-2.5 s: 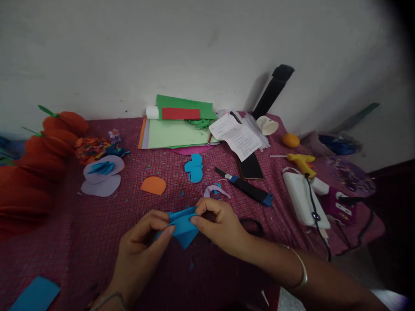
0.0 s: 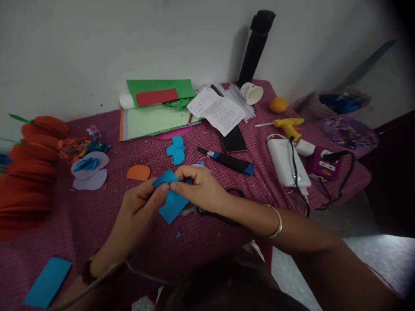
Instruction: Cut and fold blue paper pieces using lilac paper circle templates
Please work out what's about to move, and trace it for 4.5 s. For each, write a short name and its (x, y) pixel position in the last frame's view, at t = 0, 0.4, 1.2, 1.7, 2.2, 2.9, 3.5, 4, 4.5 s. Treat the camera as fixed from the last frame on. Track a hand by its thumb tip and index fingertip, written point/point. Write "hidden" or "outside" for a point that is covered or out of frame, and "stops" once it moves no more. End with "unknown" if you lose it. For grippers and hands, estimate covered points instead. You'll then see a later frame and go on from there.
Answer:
blue paper squares: (167, 181) (170, 178) (119, 180) (128, 193) (150, 214) (158, 200) stops
left hand: (168, 187)/(165, 206) (180, 204)/(177, 213) (107, 189)/(105, 183) (121, 196)/(125, 195) (148, 201)/(153, 200) (155, 205)/(157, 193) (154, 205)/(156, 190) (156, 200)/(162, 193) (153, 200)/(159, 200)
right hand: (166, 186)/(178, 191) (169, 174)/(182, 180) (174, 185)/(180, 186) (170, 200)/(167, 194) (166, 202)/(145, 198) (164, 200)/(171, 200) (167, 196)/(173, 198) (167, 195)/(174, 198) (163, 191)/(171, 196)

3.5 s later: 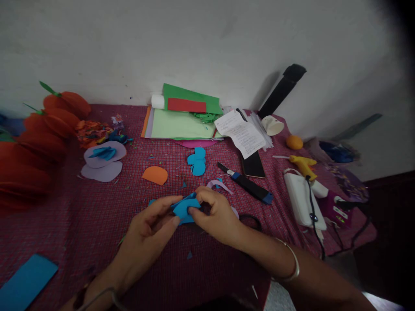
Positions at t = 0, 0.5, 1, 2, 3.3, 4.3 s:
blue paper squares: (185, 208) (185, 208) (186, 209) (177, 218) (186, 206) (156, 212)
left hand: (183, 218)/(184, 201) (181, 212)/(187, 204) (179, 211)/(182, 212) (178, 221)/(184, 212) (183, 220)/(179, 235) (162, 208)/(169, 202)
right hand: (190, 209)/(200, 213) (191, 208)/(200, 214) (192, 204)/(201, 211) (185, 230)/(193, 233) (191, 210)/(200, 216) (198, 219)/(202, 223)

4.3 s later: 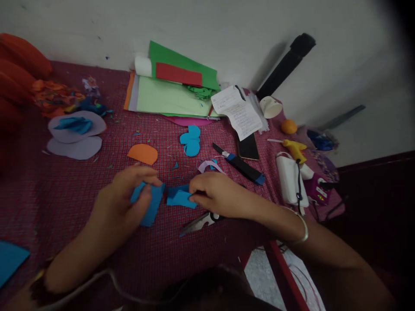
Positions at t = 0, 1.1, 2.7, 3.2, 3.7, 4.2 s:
blue paper squares: (144, 192) (140, 197) (163, 208) stops
small folded blue paper pieces: (182, 199) (179, 203) (186, 180) (194, 183) (197, 174) (176, 192)
left hand: (151, 188)/(160, 182) (158, 201)/(157, 191) unknown
right hand: (191, 199)/(196, 203) (184, 203)/(181, 201) (187, 185)/(193, 186) (193, 190)/(196, 187) (197, 179)/(202, 180) (186, 192)/(186, 196)

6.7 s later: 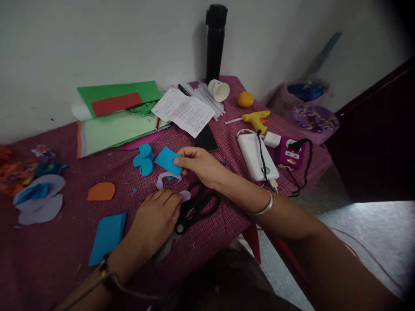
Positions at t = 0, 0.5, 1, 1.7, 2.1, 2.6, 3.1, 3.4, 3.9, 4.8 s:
small folded blue paper pieces: (169, 161) (133, 208) (128, 201) (130, 207) (137, 212) (137, 207) (143, 210) (145, 207) (145, 206) (147, 202)
lilac paper circle template: (185, 196) hidden hidden (122, 195) (125, 200) (131, 204) (138, 210) (140, 206) (139, 206) (142, 204)
left hand: (176, 205)/(184, 199) (126, 213)/(125, 204) (120, 200)/(122, 206) (133, 209)/(130, 216) (135, 212)/(130, 218) (141, 207)/(134, 216) (144, 209)/(138, 218) (143, 209)/(140, 220) (143, 207)/(140, 220) (148, 208)/(146, 217)
right hand: (169, 161)/(178, 164) (132, 208)/(146, 206) (128, 201)/(139, 202) (131, 196)/(134, 196) (135, 198)/(137, 201) (138, 196)/(146, 194) (146, 202)/(151, 202) (148, 197)/(154, 198) (146, 199)/(153, 198) (149, 197)/(154, 197)

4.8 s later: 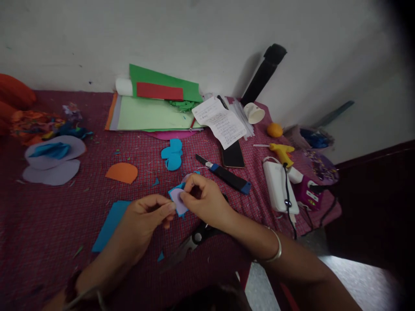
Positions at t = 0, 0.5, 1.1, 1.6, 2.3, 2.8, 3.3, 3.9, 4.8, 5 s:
small folded blue paper pieces: (178, 199) (177, 201) (171, 200) (165, 191) (167, 193) (164, 188) (167, 190) (173, 200) (169, 208) (146, 191)
lilac paper circle template: (180, 200) (178, 201) (172, 202) (162, 192) (167, 195) (165, 191) (168, 193) (174, 202) (173, 207) (147, 194)
left hand: (177, 204)/(173, 214) (174, 202)/(170, 215) (176, 202)/(172, 207) (164, 194)/(163, 197) (167, 198)/(164, 202) (166, 196)/(164, 202) (169, 196)/(167, 202) (171, 207)/(172, 211) (171, 210)/(175, 210) (155, 195)/(150, 194)
right hand: (180, 193)/(188, 196) (179, 195)/(181, 182) (177, 201)/(180, 203) (172, 195)/(177, 208) (177, 188)/(182, 208) (180, 192)/(182, 187) (175, 194)/(182, 199) (176, 200)/(178, 184) (181, 204)/(177, 206) (211, 219)/(199, 219)

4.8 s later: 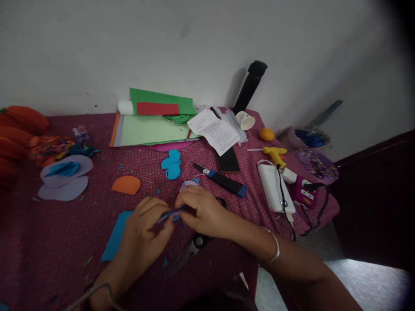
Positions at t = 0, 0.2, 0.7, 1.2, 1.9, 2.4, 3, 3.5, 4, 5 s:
small folded blue paper pieces: (171, 214) (149, 200) (127, 192) (100, 244) (134, 238) (140, 228) (143, 228) (133, 234) (133, 232) (133, 229)
lilac paper circle template: (174, 213) (151, 203) (129, 194) (108, 245) (136, 244) (143, 233) (145, 232) (133, 239) (134, 237) (135, 233)
black-handled scissors: (199, 241) (200, 241) (200, 227) (168, 263) (177, 254) (180, 237) (179, 239) (179, 245) (170, 242) (171, 238)
left hand: (173, 216)/(176, 216) (157, 203)/(153, 202) (135, 197)/(133, 196) (124, 241)/(114, 244) (149, 241)/(145, 242) (152, 232)/(151, 231) (156, 234)/(152, 232) (146, 235)/(137, 243) unknown
right hand: (182, 210)/(178, 212) (210, 223)/(199, 223) (228, 234)/(204, 223) outside/(172, 249) outside/(181, 247) (186, 290)/(182, 239) (186, 290)/(182, 243) (205, 301)/(180, 240) (190, 297)/(174, 239) (183, 289)/(175, 239)

